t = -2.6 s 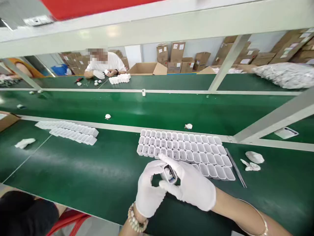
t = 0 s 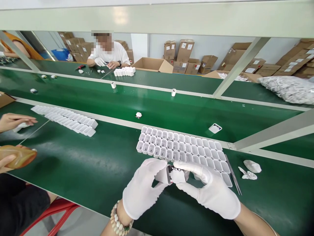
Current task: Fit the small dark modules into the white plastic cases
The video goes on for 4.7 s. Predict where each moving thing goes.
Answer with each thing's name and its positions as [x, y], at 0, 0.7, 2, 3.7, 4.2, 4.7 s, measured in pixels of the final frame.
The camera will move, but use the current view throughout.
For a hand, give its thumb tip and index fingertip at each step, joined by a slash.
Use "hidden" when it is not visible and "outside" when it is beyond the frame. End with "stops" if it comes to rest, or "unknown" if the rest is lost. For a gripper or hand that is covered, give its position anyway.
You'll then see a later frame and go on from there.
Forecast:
white plastic case: [163, 175] [164, 175] [166, 176] hidden hidden [295, 145]
white plastic case: [202, 174] [202, 174] [202, 174] hidden hidden [163, 170]
small dark module with white top: [177, 176] [176, 174] [173, 171] hidden hidden hidden
small dark module with white top: [139, 115] [139, 115] [139, 115] hidden hidden [181, 162]
left hand: [161, 180]/[167, 167] [165, 181]/[168, 169] [167, 182]/[168, 172] unknown
right hand: [181, 182]/[173, 167] [179, 179]/[172, 166] [175, 181]/[168, 156] unknown

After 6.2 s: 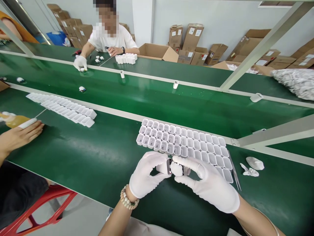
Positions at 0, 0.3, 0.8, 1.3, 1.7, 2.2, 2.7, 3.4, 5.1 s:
white plastic case: [164, 167] [165, 168] [165, 167] [169, 182] [170, 172] [202, 151] [235, 129] stops
small dark module with white top: [176, 168] [175, 168] [169, 163] hidden hidden hidden hidden hidden hidden
left hand: [170, 172]/[170, 166] [172, 174]/[171, 175] [169, 172]/[165, 163] [172, 183]/[172, 167] [164, 172]/[167, 160] [167, 172]/[174, 163] [163, 172]/[174, 166] [193, 180]/[199, 171] [182, 161]/[181, 164]
right hand: [180, 176]/[170, 162] [180, 176]/[168, 163] [169, 176]/[169, 157] [167, 181]/[169, 188] [165, 172]/[162, 171] unknown

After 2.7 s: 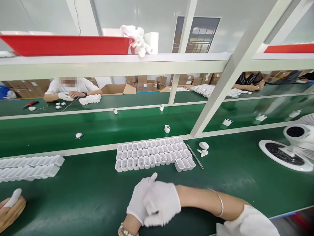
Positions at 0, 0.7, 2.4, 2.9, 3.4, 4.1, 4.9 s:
white plastic case: [180, 165] [180, 165] hidden hidden hidden [141, 149] [143, 152]
small dark module with white top: [78, 136] [78, 136] [78, 136] [78, 136] [101, 145] [153, 144] [151, 149]
left hand: [151, 189]/[158, 178] [177, 182]/[179, 172] [162, 169]/[163, 173] unknown
right hand: [140, 203]/[153, 204] [143, 235]/[159, 227] unknown

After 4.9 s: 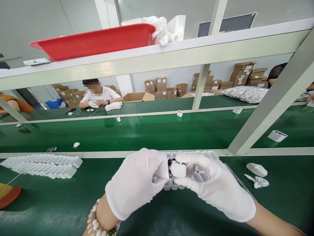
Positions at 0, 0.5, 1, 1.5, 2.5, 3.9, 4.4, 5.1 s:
white plastic case: [162, 169] [166, 171] [166, 165] [173, 168] [200, 137] hidden hidden hidden
white plastic case: hidden hidden hidden [233, 197] [233, 197] [205, 204] [158, 223] [150, 227]
small dark module with white top: [177, 169] [178, 170] [177, 161] hidden hidden hidden hidden hidden
small dark module with white top: [77, 145] [77, 145] [77, 145] [77, 145] [77, 145] [77, 145] [77, 145] [153, 140]
left hand: [153, 174]/[160, 177] [163, 174]/[167, 171] [171, 171]/[165, 157] [172, 170]/[173, 161] [178, 172]/[179, 158] [217, 231]/[213, 222] [163, 234]/[167, 232] [155, 235]/[151, 217]
right hand: [174, 180]/[171, 171] [174, 183]/[169, 161] [176, 176]/[176, 145] [179, 176]/[174, 149] [198, 140]/[198, 139] unknown

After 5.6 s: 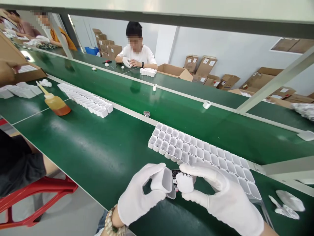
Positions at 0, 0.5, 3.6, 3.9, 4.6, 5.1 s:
white plastic case: [162, 181] [157, 188] hidden [261, 151] stops
white plastic case: [172, 192] hidden hidden [167, 188] [166, 186] [165, 186]
small dark module with white top: [184, 182] [175, 183] hidden hidden hidden hidden
small dark module with white top: [147, 113] [147, 113] [201, 131] [192, 158] [185, 166] [188, 171]
left hand: [163, 185]/[164, 169] [151, 174]/[159, 189] unknown
right hand: [185, 193]/[181, 170] [177, 195]/[169, 178] [193, 135]/[191, 127] [191, 172]/[189, 154] [190, 158]/[177, 156] [185, 183]/[175, 160]

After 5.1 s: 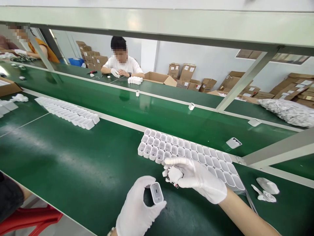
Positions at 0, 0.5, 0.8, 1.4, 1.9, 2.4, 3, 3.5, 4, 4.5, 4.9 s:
white plastic case: [156, 193] [156, 194] [155, 192] [154, 193] [154, 194] [154, 196] [152, 195] [150, 195] [150, 196] [153, 195] [154, 195]
small dark module with white top: [175, 174] [169, 185] [168, 191] [166, 192] [166, 193] [163, 194] [158, 193] [156, 193] [155, 194] hidden hidden
left hand: [157, 201]/[154, 182] [158, 200]/[155, 183] [160, 200]/[158, 180] [162, 200]/[156, 179] [161, 200]/[156, 183] [160, 201]/[160, 184] [158, 200]/[154, 183] [159, 201]/[154, 184] [160, 204]/[153, 185] [155, 207]/[156, 182] [165, 208]/[157, 183]
right hand: [174, 187]/[164, 164] [171, 196]/[166, 175] [171, 200]/[165, 182] [172, 202]/[163, 187] [171, 200]/[162, 191] [165, 201]/[157, 188] [164, 204]/[157, 191] [163, 208]/[154, 188] [159, 214]/[152, 189] [161, 204]/[153, 189] [165, 201]/[154, 188]

